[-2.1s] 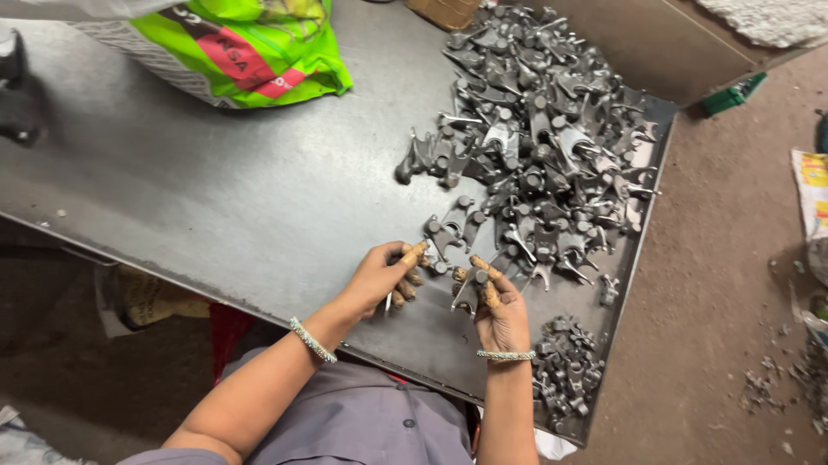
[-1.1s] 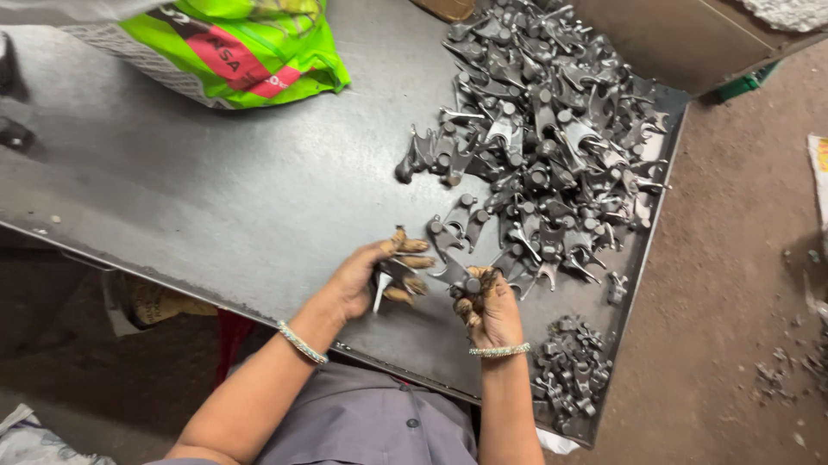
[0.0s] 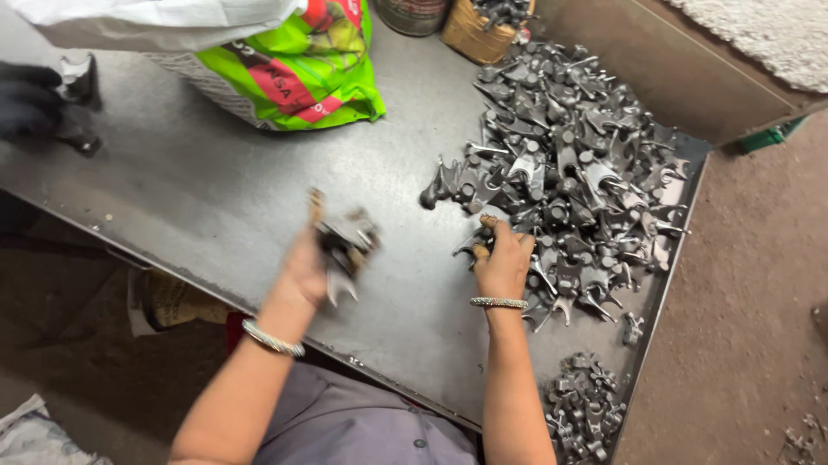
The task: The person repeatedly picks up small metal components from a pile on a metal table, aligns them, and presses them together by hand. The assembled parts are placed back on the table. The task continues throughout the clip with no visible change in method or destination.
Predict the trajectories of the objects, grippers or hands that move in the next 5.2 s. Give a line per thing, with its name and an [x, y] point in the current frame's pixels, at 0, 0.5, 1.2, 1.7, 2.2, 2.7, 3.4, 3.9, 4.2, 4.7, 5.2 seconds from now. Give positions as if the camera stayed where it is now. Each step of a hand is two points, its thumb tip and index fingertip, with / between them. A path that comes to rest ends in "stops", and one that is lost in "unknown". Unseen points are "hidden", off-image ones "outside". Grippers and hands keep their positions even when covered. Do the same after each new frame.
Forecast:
metal shift fork: [476, 243] [433, 286] [432, 290] [430, 296] [427, 303] [425, 311] [391, 315] [413, 338] [407, 334] [406, 335] [388, 299]
metal shift fork: [492, 258] [492, 258] [492, 258] [487, 264] [488, 321] [467, 327] [407, 313] [430, 341] [426, 337] [425, 339] [405, 296]
metal shift fork: hidden hidden hidden hidden [480, 249] [488, 290] [506, 329] [490, 326] [490, 329] [480, 330] [387, 318]
metal shift fork: [433, 189] [433, 189] [433, 189] [433, 189] [460, 247] [431, 248] stops
left hand: [309, 190]/[360, 205] [156, 109]/[178, 100] [425, 259]/[445, 263] [451, 143]/[462, 124] [468, 218]/[486, 213] [430, 286]/[454, 272] [400, 274]/[432, 283] [431, 303]/[460, 306] [427, 301]/[456, 304] [426, 301]/[454, 305] [387, 264]/[422, 274]
right hand: [473, 248]/[485, 223] [435, 301]/[450, 274] [465, 289]/[468, 273] [474, 272]/[493, 254] [486, 337]/[504, 310] [487, 330]/[490, 307] [515, 343]/[520, 326] [518, 342]/[501, 329] [492, 353]/[511, 332] [479, 354]/[512, 333] [492, 287]/[484, 254]

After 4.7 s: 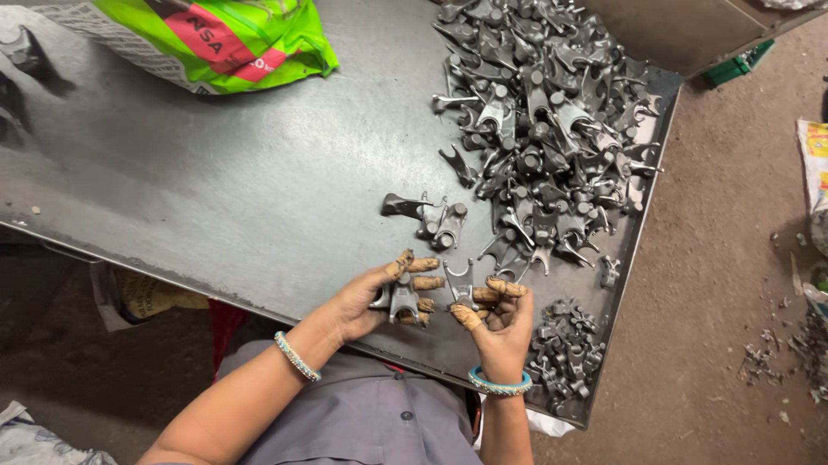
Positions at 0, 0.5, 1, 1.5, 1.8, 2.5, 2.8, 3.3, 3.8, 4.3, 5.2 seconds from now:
metal shift fork: [384, 298] [362, 264] hidden hidden hidden hidden hidden hidden hidden hidden hidden
metal shift fork: [404, 301] [379, 259] hidden hidden hidden hidden hidden hidden hidden hidden hidden
metal shift fork: [459, 285] [363, 283] hidden hidden hidden hidden hidden hidden hidden hidden hidden
metal shift fork: [449, 229] [448, 228] [450, 260] [461, 286] [462, 293] [462, 303] [564, 388] hidden hidden hidden hidden
metal shift fork: [431, 222] [431, 222] [431, 222] [431, 222] [431, 222] [431, 222] [431, 222] [431, 222] [434, 278] [441, 282] [367, 271]
metal shift fork: [402, 207] [402, 207] [402, 207] [402, 207] [402, 207] [402, 207] [402, 207] [406, 221] [411, 236] [415, 251] [474, 265]
metal shift fork: hidden hidden [431, 214] [431, 214] [431, 214] [431, 214] [431, 214] [431, 220] [423, 220] [435, 243] [433, 253]
left hand: [402, 262]/[431, 263] [356, 228]/[396, 235] outside/[71, 70] [411, 257]/[417, 237] [422, 270]/[430, 260] [425, 271]/[432, 267] [405, 238]/[404, 217] [396, 223]/[446, 202] [402, 222]/[432, 209] [415, 264]/[428, 239] [418, 265]/[418, 254]
right hand: [460, 309]/[492, 285] [469, 241]/[458, 208] [452, 275]/[472, 253] [475, 300]/[467, 282] [467, 311]/[476, 290] [463, 317]/[484, 300] [575, 408]/[583, 398] [553, 362]/[573, 351] [442, 260]/[459, 243] [476, 280]/[474, 260] [488, 285]/[480, 265]

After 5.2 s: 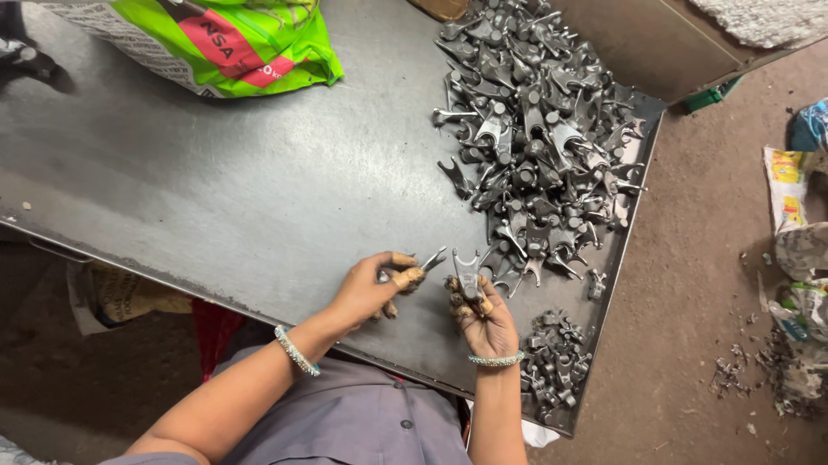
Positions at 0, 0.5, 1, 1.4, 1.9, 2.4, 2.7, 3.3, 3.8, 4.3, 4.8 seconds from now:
metal shift fork: [387, 276] [372, 294] [359, 293] [402, 319] [245, 203] hidden hidden hidden hidden hidden hidden
metal shift fork: [468, 275] [388, 276] [370, 276] [419, 309] [236, 187] hidden hidden hidden hidden hidden hidden
metal shift fork: [431, 262] [435, 265] [464, 292] [472, 310] [253, 178] hidden hidden hidden hidden hidden hidden
metal shift fork: hidden hidden hidden hidden hidden hidden hidden [476, 286] [461, 302] [436, 297] [384, 275]
left hand: [416, 274]/[415, 263] [366, 247]/[402, 265] [349, 235]/[392, 261] [408, 271]/[439, 294] [203, 147]/[245, 150] [120, 62]/[130, 52] [358, 237]/[341, 186] [388, 273]/[383, 208] [428, 284]/[429, 258] [412, 283]/[418, 286] [411, 275]/[407, 267]
right hand: [482, 295]/[474, 276] [421, 285]/[436, 260] [477, 308]/[478, 292] [489, 305]/[474, 299] [527, 246]/[586, 229] [442, 258]/[482, 220] [439, 264]/[443, 234] [464, 294]/[485, 279] [480, 319]/[493, 286] [458, 310]/[453, 298] [442, 283]/[465, 256]

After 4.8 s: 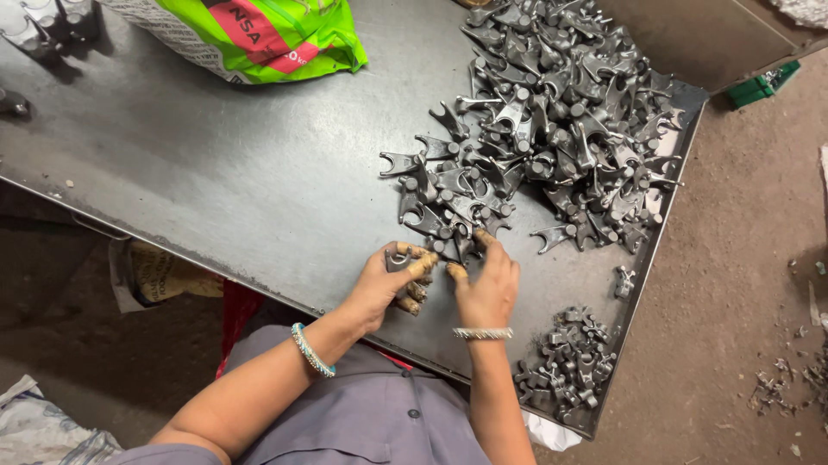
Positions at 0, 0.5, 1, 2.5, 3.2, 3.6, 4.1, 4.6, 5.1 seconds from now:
metal shift fork: [399, 261] [419, 264] [412, 272] [375, 265] [405, 299] [380, 274] hidden hidden hidden
metal shift fork: [466, 249] [469, 291] [485, 285] [382, 258] [414, 300] [388, 272] hidden hidden hidden
metal shift fork: [444, 248] [439, 264] [452, 271] [388, 249] [423, 291] [394, 267] hidden hidden hidden
metal shift fork: hidden hidden hidden [447, 253] [481, 294] [405, 259] hidden hidden hidden
metal shift fork: hidden [491, 241] [491, 241] [491, 241] [491, 241] [487, 240] [478, 269] [460, 293] [426, 271]
left hand: [425, 262]/[423, 255] [437, 278]/[434, 241] [435, 276]/[440, 258] [377, 219]/[400, 235] [426, 263]/[442, 280] [378, 217]/[406, 245] [3, 39]/[59, 28] [435, 266]/[440, 260] [409, 236]/[424, 246]
right hand: [457, 272]/[482, 246] [459, 305]/[499, 282] [483, 295]/[501, 276] [437, 269]/[457, 250] [502, 292]/[494, 262] [475, 256]/[488, 237] [468, 279]/[481, 254] [486, 299]/[500, 275] [445, 284]/[453, 270]

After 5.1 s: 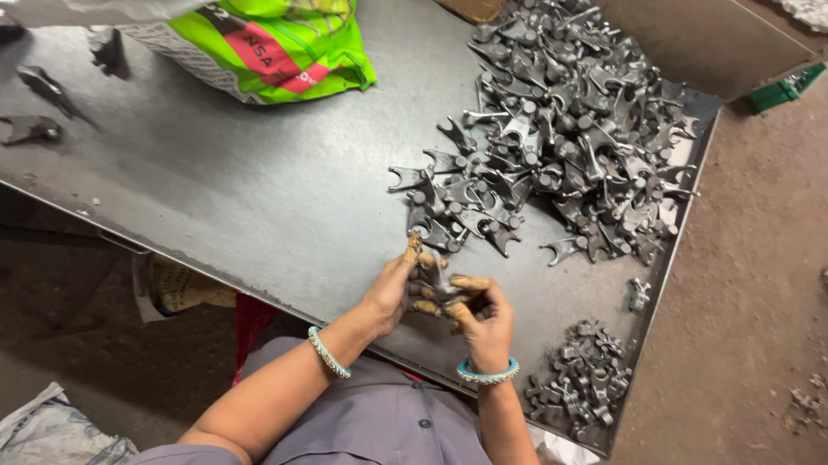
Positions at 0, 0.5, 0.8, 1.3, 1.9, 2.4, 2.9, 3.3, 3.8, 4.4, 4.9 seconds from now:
metal shift fork: [433, 284] hidden hidden hidden [388, 298] [410, 346] [427, 322] [413, 312] [412, 315] [385, 299] [410, 328]
metal shift fork: [441, 238] [443, 268] [477, 308] [481, 306] [406, 289] [414, 338] [430, 313] [424, 289] [415, 298] [386, 284] [411, 319]
metal shift fork: hidden hidden hidden [456, 284] [443, 316] [443, 316] [443, 316] [443, 316] [464, 304] [484, 307] [413, 319]
metal shift fork: hidden hidden hidden [462, 260] [467, 287] [470, 321] [482, 341] [506, 323] [430, 305] [406, 292] [423, 325]
left hand: [416, 250]/[432, 259] [430, 229]/[408, 161] [433, 249]/[415, 198] [442, 281]/[431, 264] [410, 263]/[425, 265] [421, 373]/[434, 346] [440, 344]/[452, 306] [439, 290]/[451, 285] [418, 261]/[450, 283] [396, 253]/[418, 265] [423, 284]/[448, 294]
right hand: [452, 297]/[460, 283] [446, 284]/[456, 263] [479, 316]/[492, 313] [510, 316]/[511, 318] [485, 309]/[473, 298] [481, 336]/[493, 317] [485, 361]/[503, 356] [531, 337]/[518, 327] [480, 333]/[477, 309] [513, 331]/[530, 303] [459, 312]/[465, 293]

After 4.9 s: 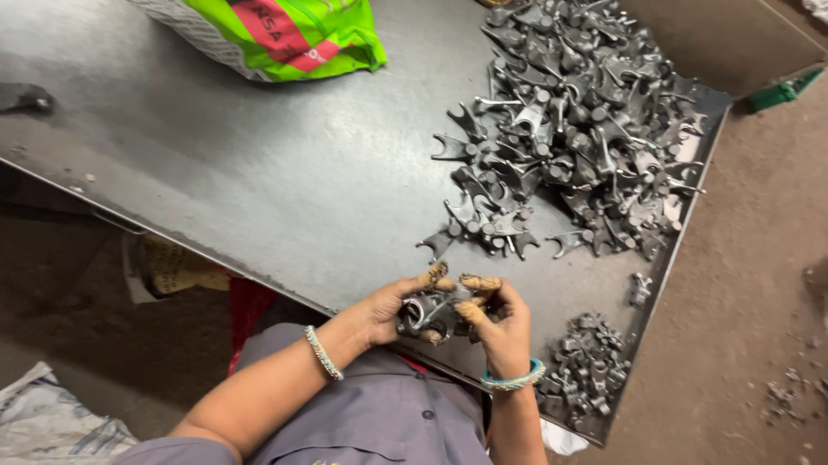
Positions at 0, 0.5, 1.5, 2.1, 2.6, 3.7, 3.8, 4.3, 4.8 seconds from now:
metal shift fork: [417, 316] [183, 129] hidden hidden hidden hidden hidden hidden hidden
metal shift fork: [417, 307] [179, 106] hidden hidden hidden hidden hidden hidden hidden
metal shift fork: [442, 307] [208, 127] hidden hidden hidden hidden hidden hidden hidden
metal shift fork: [428, 314] [194, 136] hidden hidden hidden hidden hidden hidden hidden
metal shift fork: [439, 242] [433, 245] [432, 260] [430, 247] [429, 236] [395, 292] [400, 299] [403, 301] [406, 306]
metal shift fork: hidden hidden [463, 215] [456, 244] [495, 300] [410, 284] [419, 290] [420, 295] [424, 301]
metal shift fork: [454, 149] [454, 149] [454, 149] [463, 157] [455, 228] stops
left hand: [430, 272]/[455, 283] [133, 90]/[181, 78] [401, 226]/[439, 234] [467, 179]/[479, 147] [460, 250]/[466, 221] [404, 248]/[437, 270] [413, 254]/[447, 277] [415, 259]/[451, 281] [419, 265]/[455, 283]
right hand: [466, 301]/[471, 282] [448, 259]/[435, 218] [463, 271]/[466, 257] [455, 259]/[472, 239] [503, 316]/[497, 300] [532, 308]/[519, 305] [534, 310]/[519, 312] [497, 316]/[535, 311] [495, 318]/[534, 314]

